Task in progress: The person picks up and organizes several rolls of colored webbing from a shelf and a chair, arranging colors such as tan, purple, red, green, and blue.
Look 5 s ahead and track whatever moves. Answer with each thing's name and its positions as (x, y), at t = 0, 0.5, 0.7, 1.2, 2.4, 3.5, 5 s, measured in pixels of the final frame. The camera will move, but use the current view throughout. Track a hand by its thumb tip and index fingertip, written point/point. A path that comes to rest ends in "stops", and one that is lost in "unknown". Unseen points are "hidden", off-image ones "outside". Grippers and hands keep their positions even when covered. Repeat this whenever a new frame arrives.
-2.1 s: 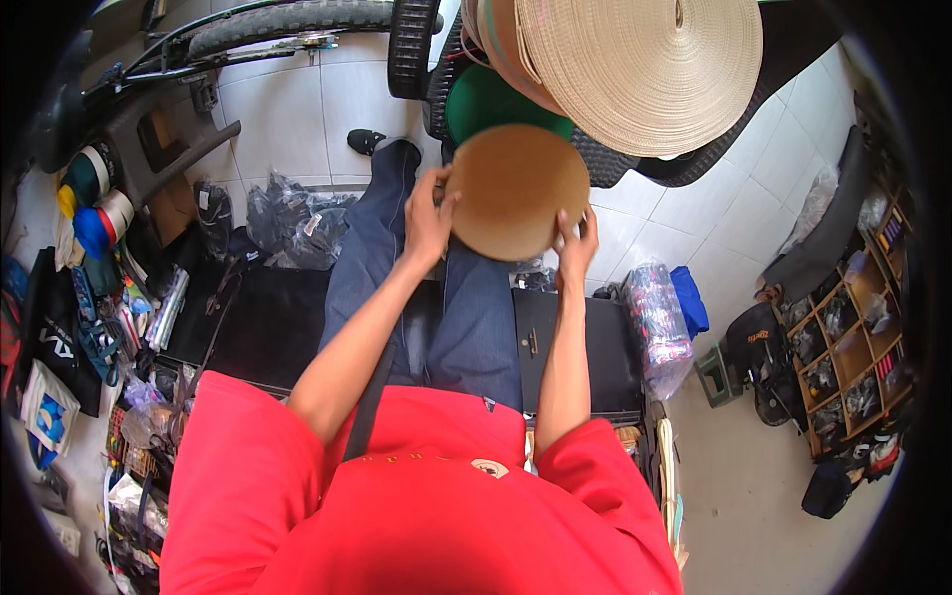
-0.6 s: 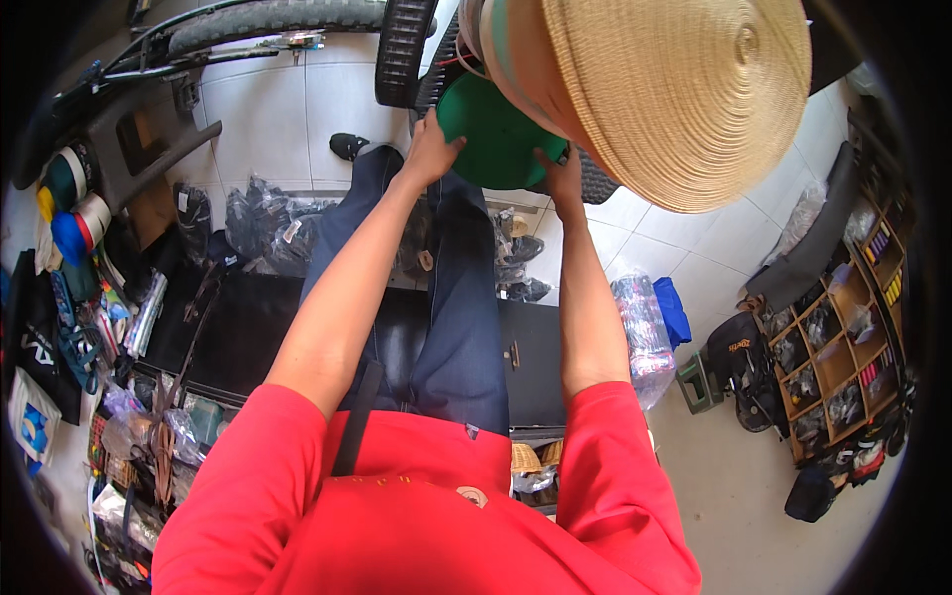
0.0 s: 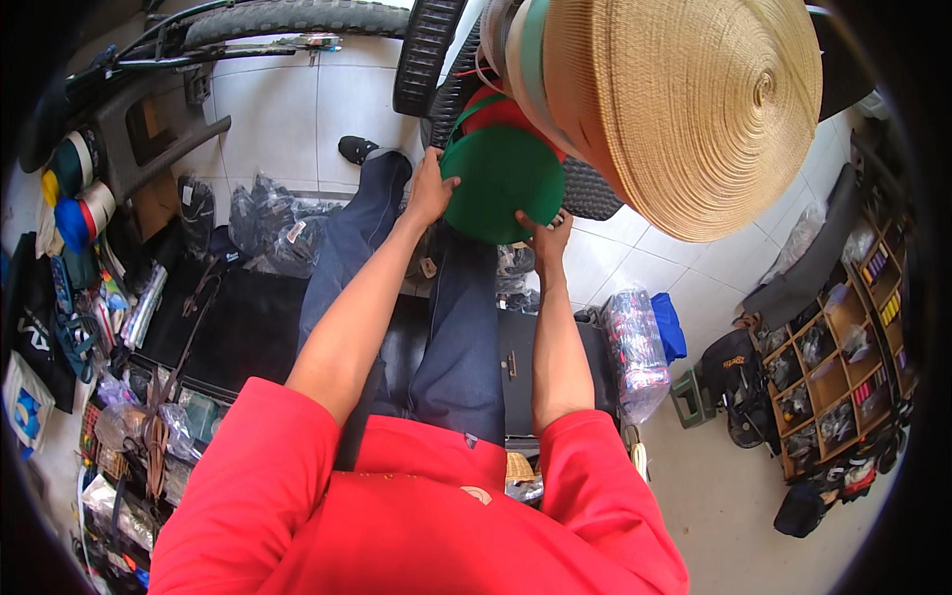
green webbing roll: (503, 183) (526, 219) (526, 261) (488, 302) outside hidden outside
left hand: (455, 177)/(441, 151) (477, 195)/(472, 174) (463, 191)/(472, 194) (421, 222)/(393, 193) (138, 541)/(107, 496) (139, 593)/(116, 570) outside
right hand: (518, 211)/(553, 206) (552, 255)/(569, 237) (548, 299)/(566, 287) (501, 350)/(530, 335) outside/(133, 590) unknown

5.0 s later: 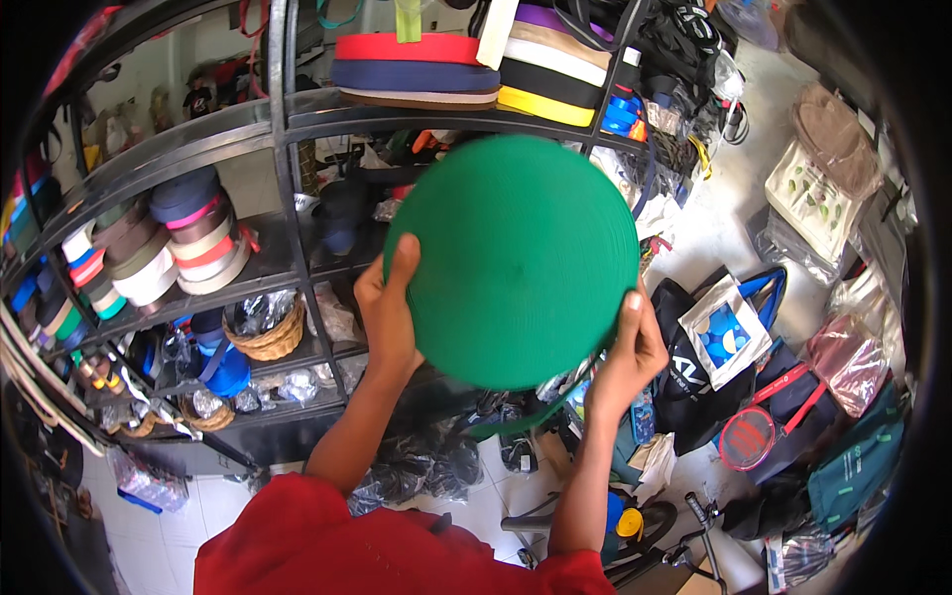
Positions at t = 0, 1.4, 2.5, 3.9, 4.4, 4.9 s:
green webbing roll: (513, 262) (531, 46) (445, 31) (477, 42) hidden hidden
left hand: (407, 241)/(432, 241) (508, 18)/(438, 8) (450, 29)/(383, 41) (500, 463)/(501, 464) outside (360, 594)/(366, 587)
right hand: (635, 295)/(637, 271) (592, 56)/(585, 59) (505, 25)/(498, 29) (514, 453)/(519, 448) outside (335, 590)/(323, 589)

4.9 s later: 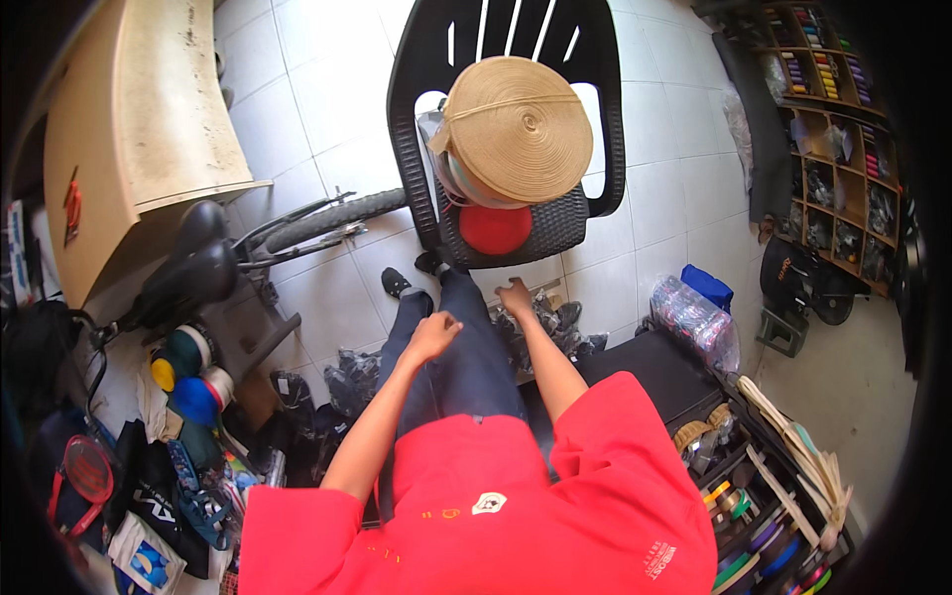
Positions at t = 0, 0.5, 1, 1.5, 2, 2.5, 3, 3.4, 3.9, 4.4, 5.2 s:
golden tan webbing roll tied with string: (519, 128) (519, 128) (519, 128) (519, 128) (519, 128) (524, 129) (539, 139) (523, 200) hidden hidden hidden
small red webbing roll: (495, 226) (491, 243) (500, 254) (519, 279) (537, 245) (551, 211) hidden hidden hidden hidden hidden
left hand: (460, 325)/(452, 327) (472, 240)/(457, 222) (476, 259)/(466, 240) (483, 281)/(479, 275) (435, 196)/(422, 180) (459, 116)/(446, 111) (445, 139)/(434, 119) (318, 362)/(279, 272) unknown
right hand: (495, 286)/(511, 275) (505, 225)/(517, 205) (531, 249)/(537, 242) (557, 287)/(560, 280) (565, 251)/(573, 252) (592, 141)/(576, 129) (601, 147)/(607, 129) (642, 245)/(670, 185) unknown

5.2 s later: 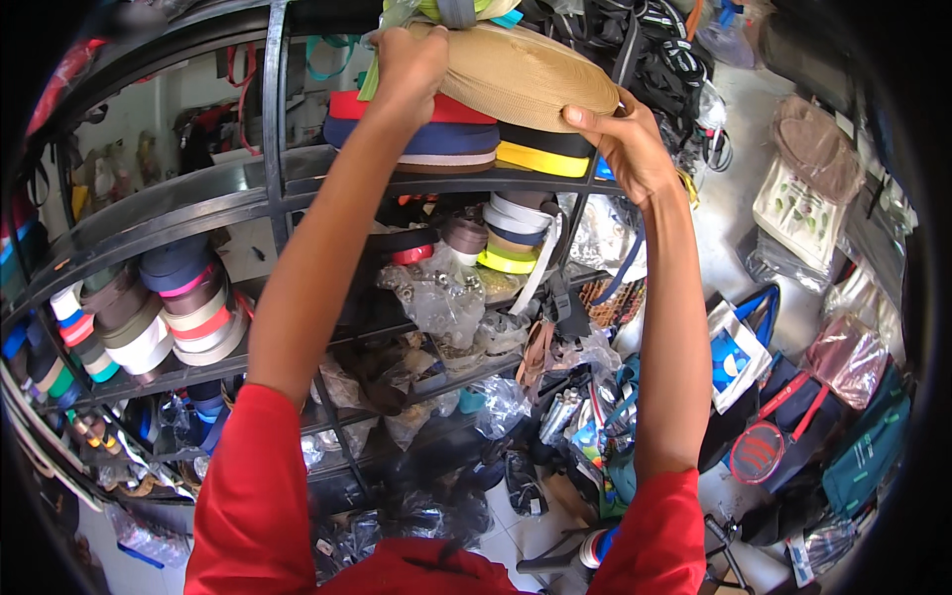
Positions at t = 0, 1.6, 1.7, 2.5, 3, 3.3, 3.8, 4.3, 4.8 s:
golden tan webbing roll tied with string: (513, 77) (460, 70) (466, 71) (440, 60) stops
cream zipper strip: hidden (532, 5) (547, 3) outside outside outside outside outside hidden
clear plastic bag of lime green and grey zippers: (446, 10) (446, 10) (446, 10) (446, 10) (446, 10) (446, 10) (446, 10) (446, 10) outside
left hand: (434, 30)/(425, 33) (430, 76)/(383, 54) (436, 77)/(389, 53) (446, 113)/(420, 88) (465, 112)/(449, 99) (445, 128)/(433, 118) (437, 133)/(423, 120) (436, 107)/(429, 88) (416, 50)/(425, 13)
right hand: (572, 108)/(577, 81) (481, 38)/(487, 38) (494, 29)/(496, 32) outside outside outside outside outside (457, 18)/outside

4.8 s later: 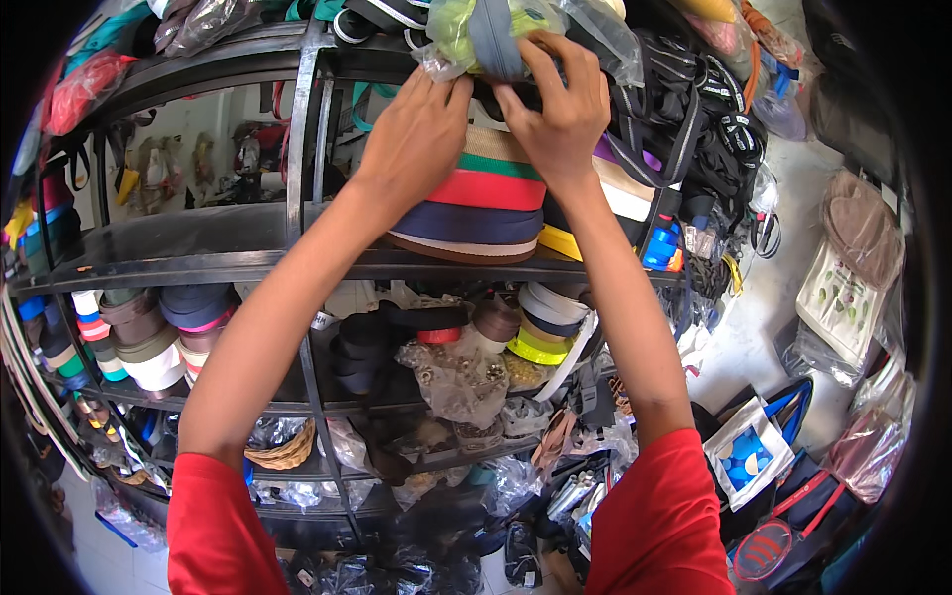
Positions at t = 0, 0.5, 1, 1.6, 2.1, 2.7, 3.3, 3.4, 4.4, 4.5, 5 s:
left hand: (455, 115)/(466, 72) (443, 85)/(450, 74) (420, 133)/(437, 110) (434, 67)/(429, 59) (424, 30)/(421, 25) (398, 62)/(414, 37) (392, 60)/(404, 43) (387, 58)/(399, 44) outside outside outside
right hand: (501, 81)/(514, 43) (507, 56)/(498, 29) (525, 114)/(552, 85) (461, 112)/(470, 87) (419, 87)/(434, 65) (414, 77)/(425, 36) (464, 222)/(470, 195) (479, 235)/(485, 208) outside outside outside

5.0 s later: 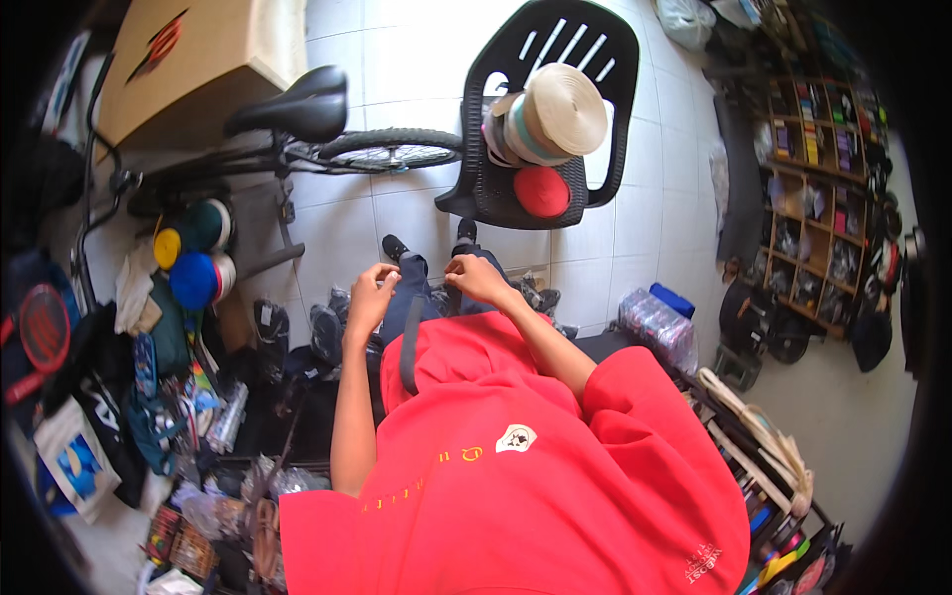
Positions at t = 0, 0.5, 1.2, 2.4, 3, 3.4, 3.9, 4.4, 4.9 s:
wide beige webbing roll: (565, 110) (565, 110) (568, 110) (524, 180) (237, 582) outside outside hidden hidden
left hand: (394, 274)/(396, 271) (489, 167)/(482, 171) (517, 119)/(507, 116) (459, 237)/(447, 228) (259, 493)/(233, 469) outside outside unknown
right hand: (449, 279)/(449, 273) (582, 170)/(585, 169) (583, 138)/(592, 129) (558, 167)/(551, 150) (290, 573)/outside outside unknown

